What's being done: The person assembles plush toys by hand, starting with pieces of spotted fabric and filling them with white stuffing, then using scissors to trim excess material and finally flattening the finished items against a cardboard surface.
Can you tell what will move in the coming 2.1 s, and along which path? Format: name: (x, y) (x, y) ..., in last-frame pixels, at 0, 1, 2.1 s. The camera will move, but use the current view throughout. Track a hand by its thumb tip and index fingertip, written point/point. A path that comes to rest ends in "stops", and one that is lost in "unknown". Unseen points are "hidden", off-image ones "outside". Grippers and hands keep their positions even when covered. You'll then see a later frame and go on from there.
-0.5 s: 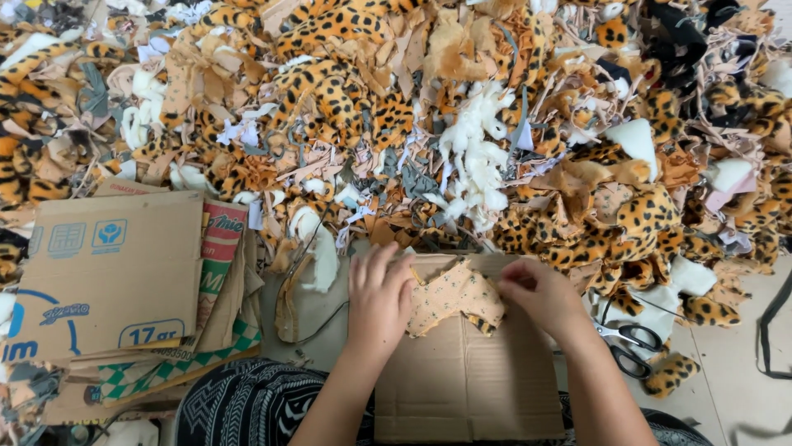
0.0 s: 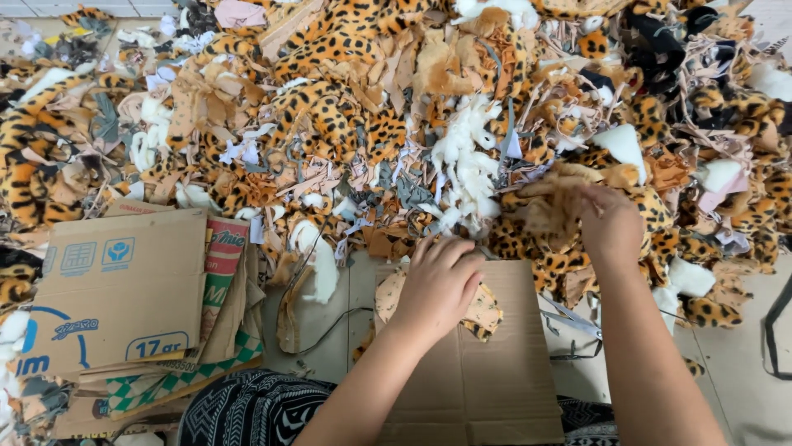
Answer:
tan spotted plush fabric piece: (552, 206) (490, 312) (437, 338)
left hand: (481, 273)/(484, 261) (444, 288)/(440, 248) (379, 275)/(375, 264)
right hand: (584, 200)/(581, 188) (520, 313)/(517, 272) (482, 284)/(489, 271)

